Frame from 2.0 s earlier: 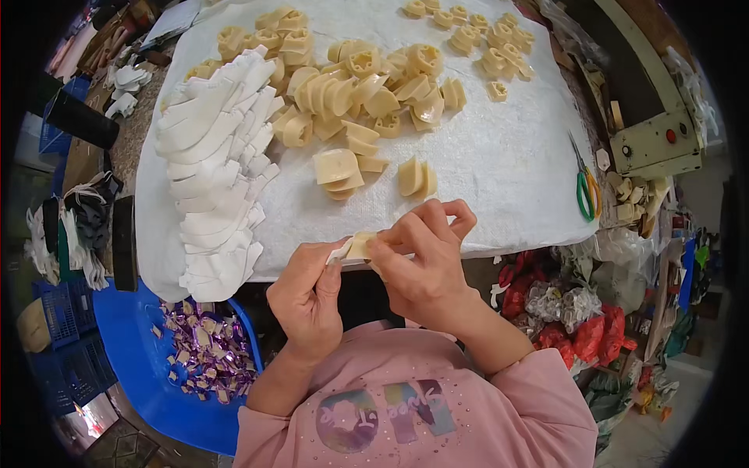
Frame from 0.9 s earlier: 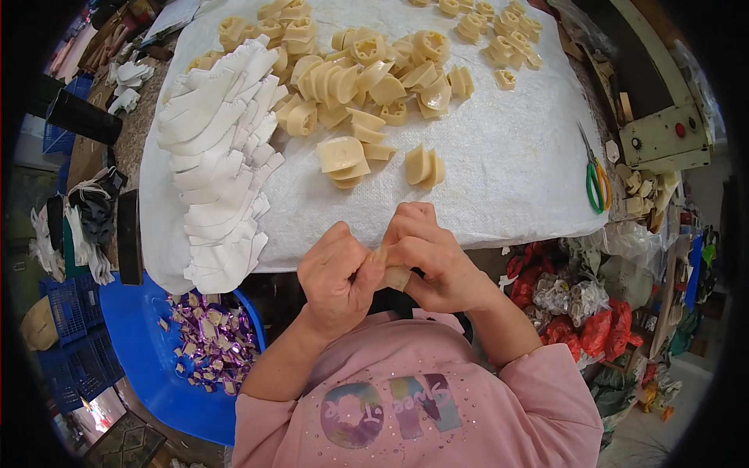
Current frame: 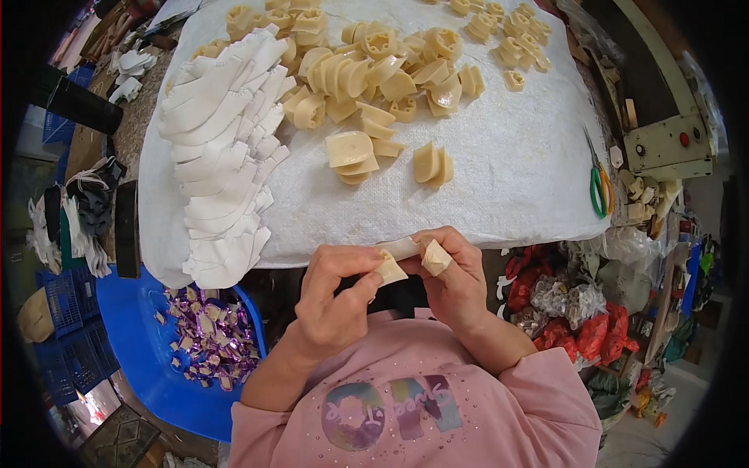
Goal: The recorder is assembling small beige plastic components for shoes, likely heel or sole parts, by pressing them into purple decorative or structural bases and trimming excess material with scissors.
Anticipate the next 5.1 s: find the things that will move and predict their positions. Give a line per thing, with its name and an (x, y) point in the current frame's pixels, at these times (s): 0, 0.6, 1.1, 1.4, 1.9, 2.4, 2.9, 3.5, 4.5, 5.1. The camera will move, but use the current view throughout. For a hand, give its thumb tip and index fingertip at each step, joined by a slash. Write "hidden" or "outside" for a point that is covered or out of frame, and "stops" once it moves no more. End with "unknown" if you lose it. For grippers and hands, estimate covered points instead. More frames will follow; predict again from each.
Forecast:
beige plastic shoe heel: (387, 269) (381, 254) (386, 253) (378, 247) (387, 248) (388, 238) (381, 258) (369, 260) (377, 237) (373, 248)
purple foil strip with white backing: (400, 248) (364, 253) (390, 259) (359, 240) (367, 248) (373, 245) (361, 242) (367, 245) (376, 225) (373, 264)
left hand: (374, 280)/(378, 276) (366, 266)/(364, 267) (377, 267)/(373, 266) (368, 245)/(360, 233) (382, 248)/(377, 241) (383, 275)/(382, 250) (366, 250)/(361, 202) (362, 257)/(351, 197) (397, 279)/(349, 194) (382, 259)/(373, 221)
right hand: (432, 250)/(409, 243) (406, 240)/(390, 237) (382, 243)/(373, 219) (390, 241)/(385, 224) (392, 242)/(392, 237) (395, 253)/(384, 197) (365, 286)/(359, 249) (375, 256)/(348, 239) (371, 244)/(375, 220) (383, 229)/(387, 227)

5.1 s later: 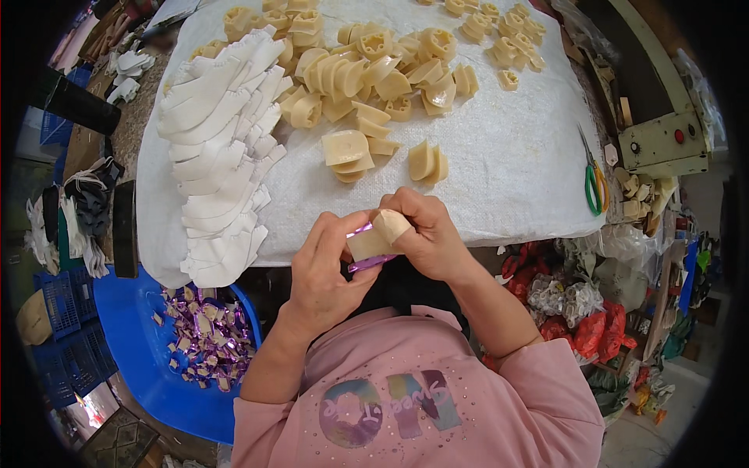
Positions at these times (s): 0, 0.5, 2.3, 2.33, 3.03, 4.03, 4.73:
beige plastic shoe heel: (437, 165) (437, 165) (437, 165) (437, 165) (433, 163) (452, 167) (474, 176)
purple foil strip with white backing: hidden hidden (250, 325) (253, 312) (337, 210) (446, 192) (345, 194)
beige plastic shoe heel: (420, 160) (420, 160) (420, 160) (420, 160) (420, 160) (441, 171) (416, 171)
left hand: (378, 256)/(369, 218) (389, 242)/(360, 227) (199, 267)/(194, 235) (200, 268)/(196, 235) (336, 212)/(368, 203) (446, 194)/(459, 175) (349, 196)/(378, 179)
right hand: (378, 226)/(383, 224) (384, 212)/(365, 216) (300, 327)/(276, 319) (306, 315)/(289, 302) (445, 163)/(450, 145) (464, 172)/(458, 152) (472, 188)/(478, 163)

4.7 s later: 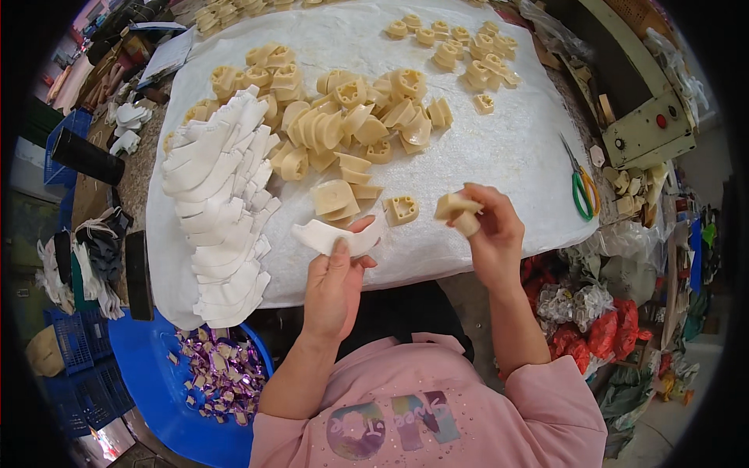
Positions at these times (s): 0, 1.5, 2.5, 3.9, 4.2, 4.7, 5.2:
beige plastic shoe heel: (454, 207) (357, 267) (367, 288) (366, 276) (382, 302) (365, 278) (369, 275)
purple foil strip with white backing: (336, 239) (338, 274) hidden (362, 287) (385, 292) (377, 263) (351, 279)
left hand: (339, 240)/(365, 221) (333, 279)/(338, 265) (373, 292)/(362, 289) (354, 289)/(354, 289) (369, 308)/(362, 314) (356, 284)/(349, 276) (364, 278)/(357, 271)
right hand: (453, 219)/(456, 195) (384, 280)/(372, 270) (380, 302)/(369, 296) (382, 281)/(371, 267) (386, 297)/(369, 264) (376, 274)/(364, 250) (368, 272)/(369, 261)

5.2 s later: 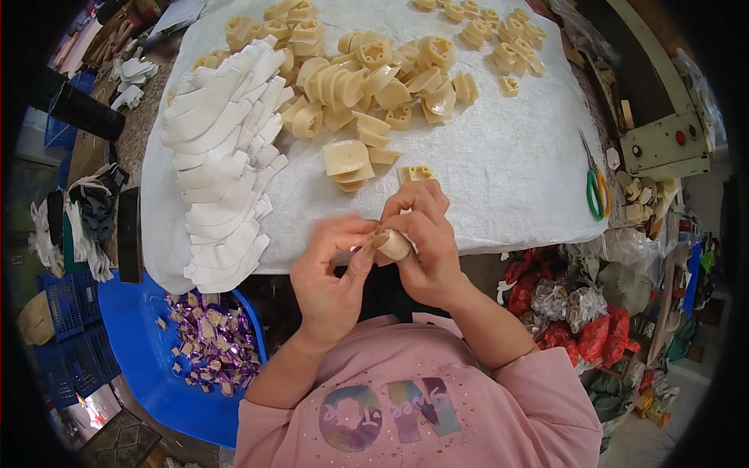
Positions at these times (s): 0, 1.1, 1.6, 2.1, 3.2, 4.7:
beige plastic shoe heel: (382, 246) (379, 267) (369, 262) (365, 246) (384, 259) (343, 250)
purple foil strip with white backing: (360, 248) (370, 247) (362, 244) (351, 241) (384, 278) (343, 247)
left hand: (376, 248)/(369, 240) (359, 255)/(357, 205) (355, 251)/(354, 210) (328, 247)/(344, 193) (386, 269)/(370, 238) (353, 259)/(341, 253)
right hand: (380, 242)/(383, 230) (382, 235)/(365, 232) (376, 261)/(353, 239) (384, 245)/(362, 217) (393, 231)/(389, 239) (348, 262)/(352, 237)

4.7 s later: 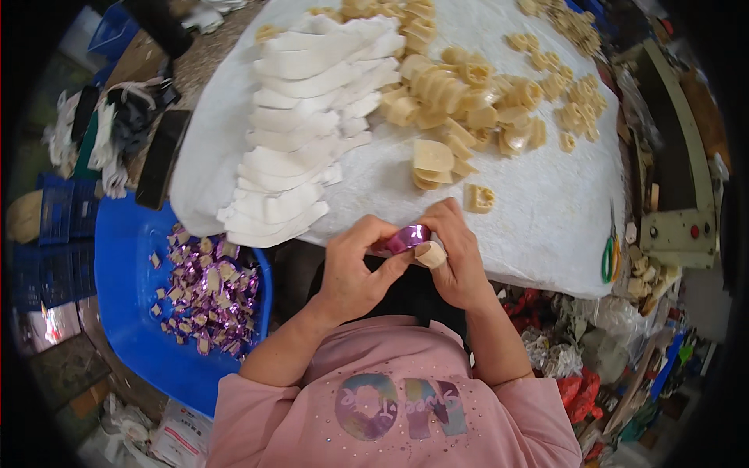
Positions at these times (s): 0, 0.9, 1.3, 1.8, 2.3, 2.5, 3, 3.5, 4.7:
beige plastic shoe heel: (479, 198) (479, 198) (479, 198) (478, 198) (477, 199) (481, 205) (512, 209) (447, 254) (423, 233)
purple foil strip with white backing: hidden (265, 232) (270, 227) (405, 155) (394, 216) (405, 212) (400, 208) (402, 226) (404, 232)
left hand: (413, 251)/(399, 243) (238, 246)/(228, 232) (262, 232)/(244, 216) (261, 229)/(246, 204) (388, 214)/(412, 209) (394, 209)/(419, 205) (394, 207)/(416, 202) (408, 231)/(435, 216) (406, 235)/(415, 224)
right hand: (408, 252)/(417, 230) (286, 209)/(283, 197) (295, 216)/(282, 210) (405, 180)/(411, 165) (477, 221)/(480, 197) (492, 226)/(490, 197) (521, 225)/(527, 198) (457, 257)/(479, 246) (443, 258)/(442, 247)

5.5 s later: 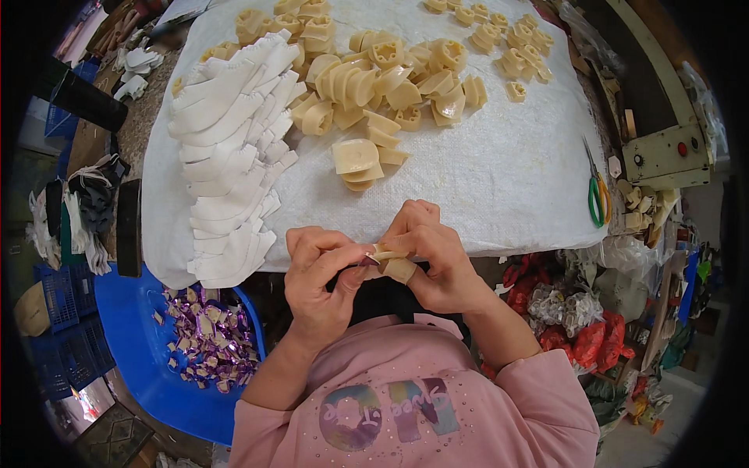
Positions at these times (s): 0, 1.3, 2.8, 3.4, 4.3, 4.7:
beige plastic shoe heel: (382, 255) (381, 278) (379, 254) (391, 266) (373, 269) (375, 276)
purple foil strip with white backing: (370, 260) (394, 253) (358, 251) (368, 259) (365, 247) (358, 259)
left hand: (369, 263)/(365, 248) (369, 288)/(369, 285) (368, 254)/(360, 242) (377, 258)/(366, 251) (355, 258)/(359, 211) (354, 268)/(353, 218)
right hand: (391, 267)/(384, 257) (419, 253)/(400, 244) (388, 248)/(378, 231) (391, 257)/(392, 241) (377, 253)/(366, 231) (365, 257)/(351, 257)

